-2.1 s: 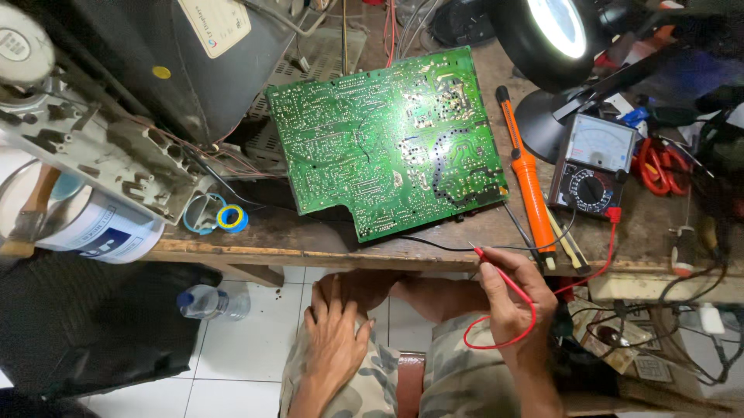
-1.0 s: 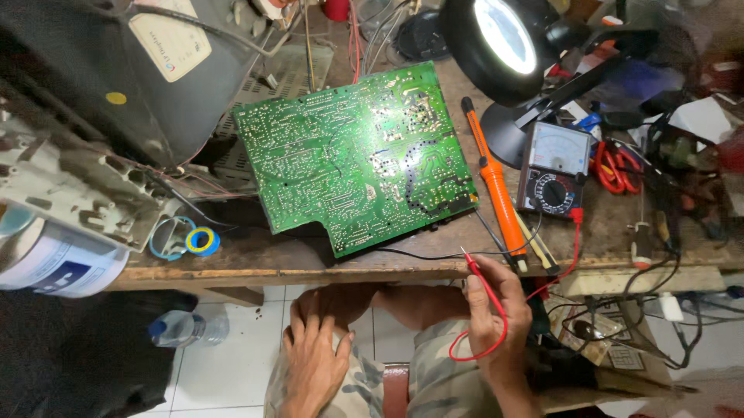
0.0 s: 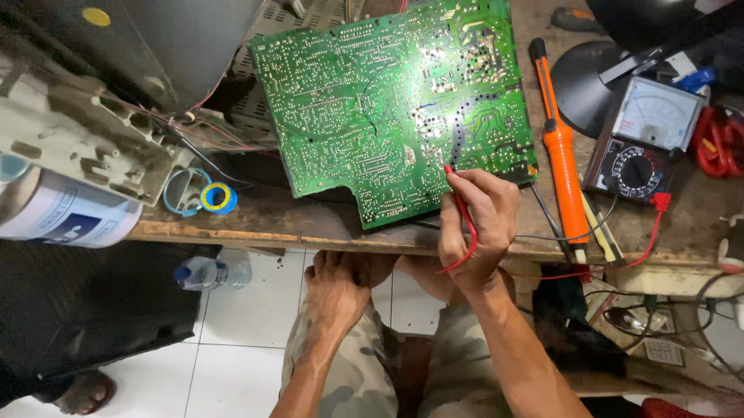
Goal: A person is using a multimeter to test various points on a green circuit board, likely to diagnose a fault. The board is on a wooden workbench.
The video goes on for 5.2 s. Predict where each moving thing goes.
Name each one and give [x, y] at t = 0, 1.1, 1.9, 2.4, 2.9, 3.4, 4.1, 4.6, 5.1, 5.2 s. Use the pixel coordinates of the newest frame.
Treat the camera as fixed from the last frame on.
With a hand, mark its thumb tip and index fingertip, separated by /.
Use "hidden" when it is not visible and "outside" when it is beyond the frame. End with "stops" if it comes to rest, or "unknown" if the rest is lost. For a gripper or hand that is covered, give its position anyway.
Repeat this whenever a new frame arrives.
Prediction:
red multimeter probe: [459, 197] [459, 183] stops
right hand: [446, 195]/[450, 183] [449, 181]/[451, 173] [453, 182]/[458, 170] [456, 184]/[458, 173] [449, 184]/[450, 177] stops

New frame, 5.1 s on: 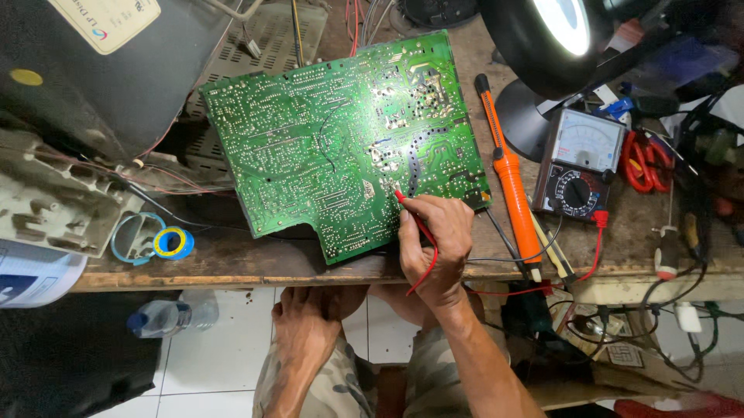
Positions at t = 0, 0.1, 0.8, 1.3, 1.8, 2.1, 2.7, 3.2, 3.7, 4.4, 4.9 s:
left hand: [335, 308]/[326, 299] [334, 309]/[326, 296] [334, 319]/[324, 297] [331, 325]/[323, 296] [331, 315]/[325, 298] [331, 312]/[327, 297] [334, 311]/[327, 297] [333, 314]/[326, 298] [330, 326]/[324, 294] [331, 315]/[325, 295] [334, 310]/[327, 293]

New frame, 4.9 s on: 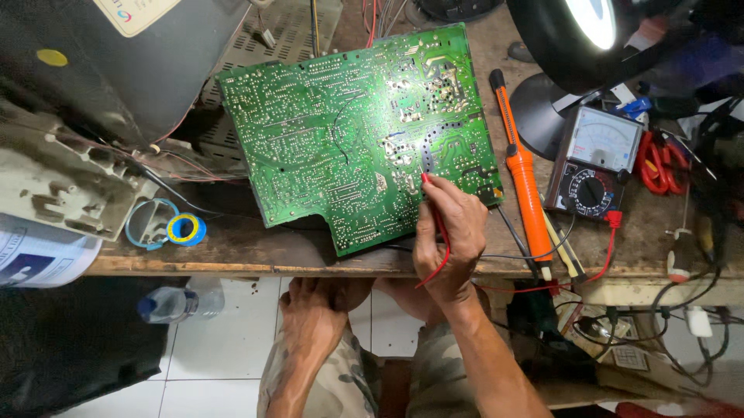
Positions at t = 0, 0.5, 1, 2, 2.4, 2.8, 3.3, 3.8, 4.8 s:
red multimeter probe: [436, 209] [428, 205] [421, 210] stops
left hand: [340, 302]/[334, 285] [340, 312]/[331, 285] [342, 302]/[335, 295] [335, 309]/[331, 304] [334, 310]/[330, 298] [332, 314]/[330, 296] [334, 306]/[331, 300] [334, 310]/[332, 303] [334, 308]/[328, 296]
right hand: [426, 210]/[426, 193] [416, 201]/[416, 191] [408, 205]/[411, 201] stops

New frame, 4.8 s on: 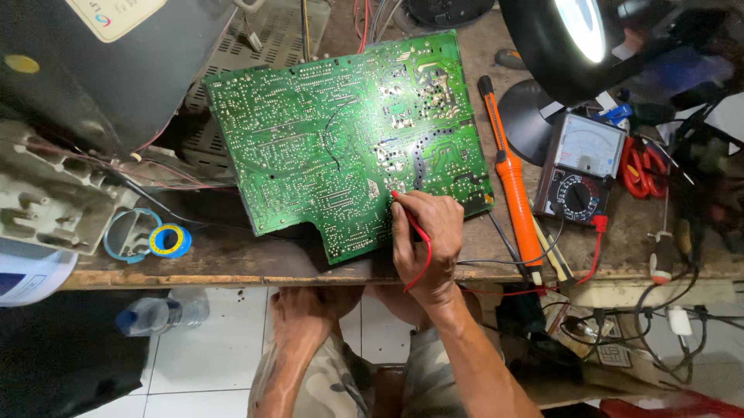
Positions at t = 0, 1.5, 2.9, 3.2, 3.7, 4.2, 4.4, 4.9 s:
red multimeter probe: [409, 216] [465, 299] [431, 331] [433, 325] [430, 324] [436, 317] [440, 337] [421, 235]
small round mirror with teal rim: [133, 235] [133, 235] outside outside outside outside outside hidden
left hand: [323, 316]/[317, 304] [103, 288]/[71, 285] outside outside outside outside outside outside
right hand: [397, 212]/[398, 208] [454, 288]/[455, 279] [421, 328]/[417, 314] [425, 323]/[419, 311] [422, 318]/[416, 305] [428, 319]/[424, 299] [428, 331]/[426, 316] [411, 229]/[414, 221]

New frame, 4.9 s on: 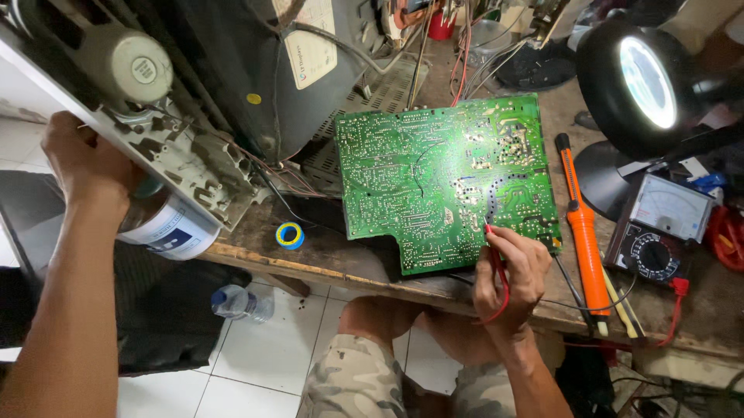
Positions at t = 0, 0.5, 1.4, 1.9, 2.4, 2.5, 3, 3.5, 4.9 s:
red multimeter probe: [495, 255] [498, 247] [489, 248] [493, 243] [485, 240] stops
left hand: [115, 126]/[100, 137] [125, 133]/[109, 139] [129, 125]/[117, 115] [131, 120]/[107, 107] [124, 120]/[111, 106] [129, 127]/[110, 114] [131, 124]/[114, 105] [125, 126]/[111, 120] [121, 128]/[109, 122]
right hand: [486, 250]/[491, 242] [490, 242]/[493, 235] [481, 244]/[484, 238] [484, 238]/[488, 231] [475, 235]/[480, 227] [474, 235]/[477, 229] stops

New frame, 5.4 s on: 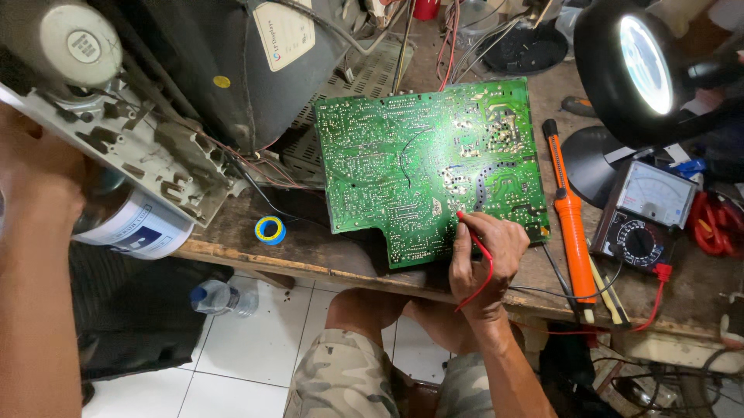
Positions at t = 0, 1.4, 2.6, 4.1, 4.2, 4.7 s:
left hand: [88, 108]/[68, 105] [84, 112]/[60, 89] [70, 121]/[64, 118] [78, 118]/[55, 116] [79, 112]/[52, 108] [75, 121]/[52, 120]

